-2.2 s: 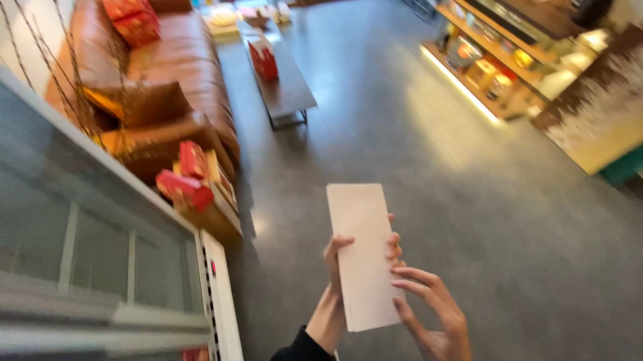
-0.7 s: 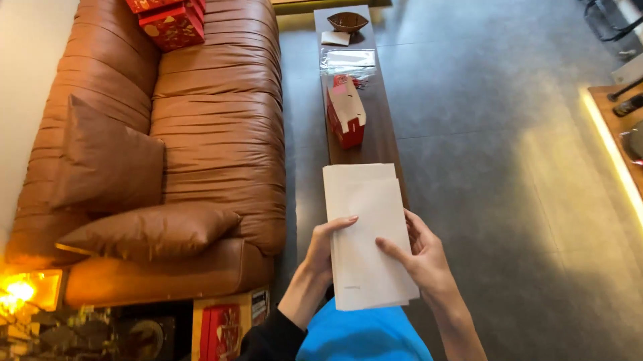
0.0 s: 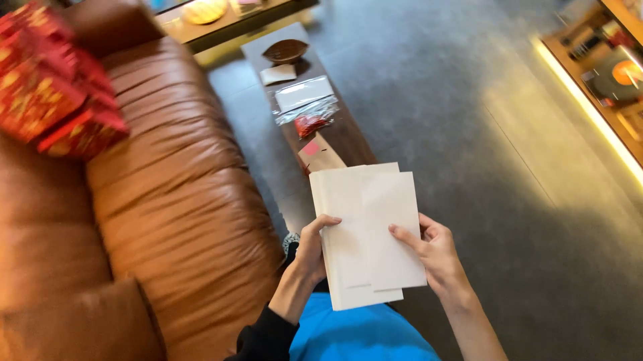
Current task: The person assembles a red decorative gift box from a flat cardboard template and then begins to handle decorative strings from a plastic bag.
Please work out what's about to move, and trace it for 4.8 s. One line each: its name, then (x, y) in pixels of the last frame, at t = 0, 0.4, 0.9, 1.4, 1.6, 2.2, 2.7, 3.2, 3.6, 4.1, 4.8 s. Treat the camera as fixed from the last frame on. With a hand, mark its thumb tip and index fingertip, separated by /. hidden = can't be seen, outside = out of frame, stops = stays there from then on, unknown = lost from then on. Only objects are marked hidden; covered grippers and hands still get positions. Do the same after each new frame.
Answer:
stack of white cardboard inserts: (366, 235) (303, 168) (306, 148) (265, 95) (256, 70) (258, 37) (277, 59) (267, 38) (282, 54) (272, 44) (262, 54)
left hand: (345, 214)/(351, 213) (293, 153)/(307, 153) (282, 129)/(295, 135) (250, 59)/(284, 75) (255, 51)/(262, 69) (267, 26)/(264, 43) (287, 54)/(285, 69) (286, 23)/(290, 45) (289, 28)/(293, 64) (271, 16)/(285, 45) (256, 33)/(275, 57)
right hand: (385, 225)/(392, 217) (325, 165)/(333, 162) (343, 146)/(347, 144) (339, 117)/(342, 121) (319, 95)/(322, 102) (275, 43)/(282, 37) (283, 49)/(296, 57) (333, 77)/(337, 81) (304, 34)/(305, 40) (294, 41)/(290, 49) (367, 111)/(352, 118)

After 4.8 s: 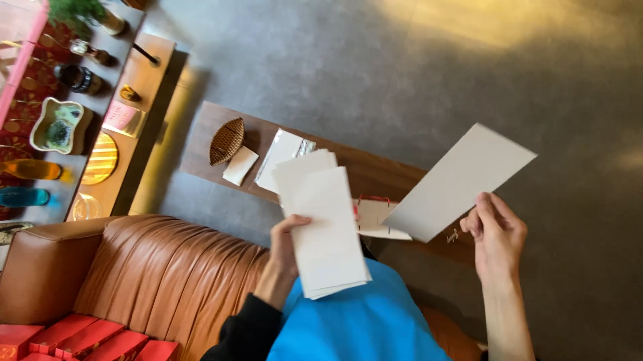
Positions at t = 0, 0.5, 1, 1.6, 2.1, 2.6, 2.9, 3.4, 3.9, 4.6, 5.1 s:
stack of white cardboard inserts: (323, 227) (306, 236) (313, 259) (328, 256) (363, 252) (366, 258) (356, 264) (275, 196) (283, 175) (315, 221) (307, 231)
single white cardboard insert: (460, 183) (373, 233) (372, 225) (380, 216) stops
left hand: (308, 220)/(324, 210) (305, 236)/(317, 216) (312, 251)/(324, 232) (331, 248)/(343, 236) (369, 245)/(382, 240) (386, 239)/(387, 237) (373, 240)/(374, 242) (275, 175)/(294, 178) (280, 166)/(289, 165) (264, 196)/(265, 187) (264, 201)/(271, 181)
right hand: (480, 195)/(477, 217) (379, 232)/(377, 231) (384, 224)/(382, 223) (375, 227)/(371, 224) (382, 201)/(375, 183) (370, 209)/(366, 190) (356, 217)/(350, 196) (335, 188)/(311, 185) (295, 189)/(296, 185) (319, 232)/(322, 224) (310, 238)/(313, 237)

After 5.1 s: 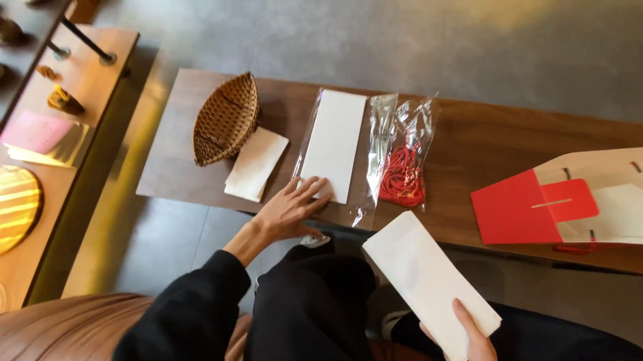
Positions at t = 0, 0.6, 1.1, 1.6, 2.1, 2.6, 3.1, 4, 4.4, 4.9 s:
stack of white cardboard inserts: (432, 285) (407, 292) (402, 287) (403, 286) (404, 283) (400, 275) (388, 262) (360, 201) (345, 177) (330, 148)
left hand: (322, 238)/(333, 193) (326, 211)/(328, 192) (329, 206)/(332, 189) (327, 208)/(334, 182) (325, 205)/(333, 194) (332, 205)/(335, 197) (324, 196)/(323, 202) (332, 210)/(341, 199) (335, 202)/(337, 200) (329, 207)/(331, 200)
right hand: (455, 300)/(446, 298) (433, 304)/(431, 299) (427, 299)/(425, 294) (427, 297)/(427, 289) (430, 296)/(430, 285) (424, 287)/(423, 277) (411, 270)/(412, 262) (362, 216)/(364, 212) (337, 218)/(338, 218) (318, 204)/(311, 191)

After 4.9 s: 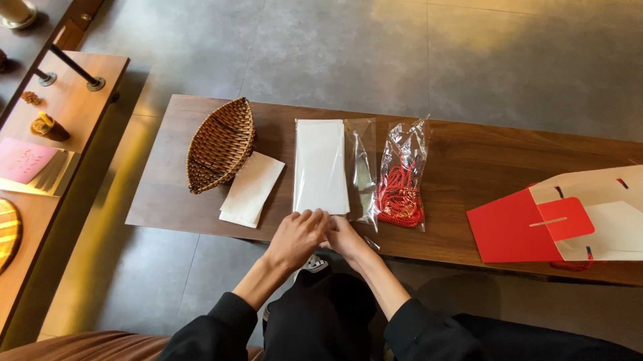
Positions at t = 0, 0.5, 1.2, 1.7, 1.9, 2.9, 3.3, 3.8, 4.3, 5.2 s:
single white cardboard insert: (611, 227) (611, 227) (611, 227) (611, 227) (619, 226) (604, 242) outside outside outside outside
red cardboard gift box: (565, 221) (565, 221) (565, 221) (565, 221) (578, 242) (572, 228) (572, 226) (562, 223) stops
clear plastic bag of white inserts: (332, 171) (326, 170) (313, 172) stops
left hand: (324, 228)/(326, 221) (321, 218)/(338, 192) (585, 204)/(586, 184) (639, 210)/(640, 194) (601, 247)/(601, 224) (612, 242)/(581, 213) (604, 211)/(568, 226) (605, 223)/(585, 228) (601, 223)/(585, 214) (600, 224)/(585, 211)
right hand: (313, 225)/(305, 212) (454, 296)/(438, 287) outside (640, 232)/(642, 195) outside/(633, 219) outside outside outside outside outside

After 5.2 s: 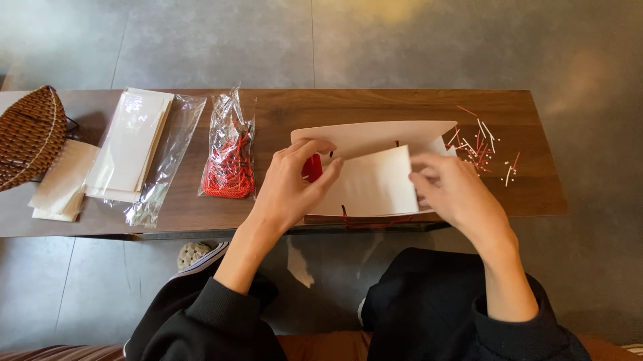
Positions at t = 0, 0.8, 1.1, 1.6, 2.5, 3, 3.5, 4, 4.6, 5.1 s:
red cardboard gift box: (372, 172) (365, 163) (361, 165) (365, 164) (347, 143) (335, 143) (331, 147) (331, 146) (333, 145) (366, 160)
left hand: (339, 162)/(334, 152) (319, 139)/(317, 142) (275, 144)/(280, 133) (337, 177)/(321, 152) (339, 159)/(307, 130) (330, 143)/(295, 134) (328, 148)/(281, 125) (330, 153)/(279, 121) (334, 153)/(287, 123) (355, 187)/(341, 166)
right hand: (409, 177)/(400, 167) (462, 139)/(456, 119) (431, 161)/(433, 130) (416, 171)/(420, 133) (390, 167)/(402, 149) (384, 165)/(379, 125) (376, 166)/(372, 131) (376, 163)/(371, 131) (377, 163)/(375, 128) (410, 134)/(415, 114)

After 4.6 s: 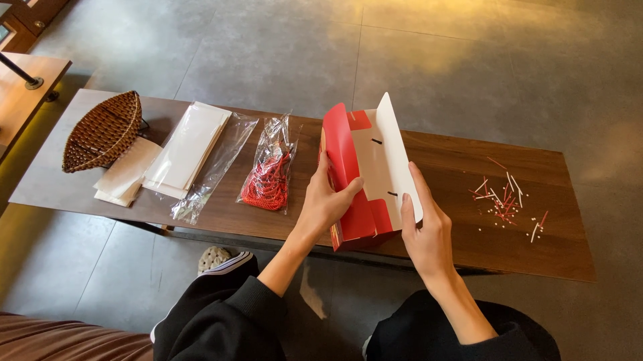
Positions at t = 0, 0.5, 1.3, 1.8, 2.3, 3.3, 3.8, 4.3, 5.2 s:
red cardboard gift box: (368, 174) (398, 193) (375, 182) (374, 181) (372, 184) (376, 185) (378, 192) (378, 196) (376, 198)
left hand: (370, 181)/(330, 149) (385, 214)/(375, 194) (374, 220)/(360, 196) (382, 215)/(365, 165) (383, 219)/(364, 180) (374, 215)/(353, 198) (382, 232)/(346, 221) (384, 236)/(353, 225) (324, 134)/(315, 123)
right hand: (408, 196)/(411, 164) (441, 175)/(448, 157) (445, 181)/(447, 188) (412, 202)/(423, 179) (405, 221)/(408, 189) (403, 209)/(405, 205) (402, 202)/(416, 222) (397, 204)/(412, 225) (454, 166)/(440, 169)

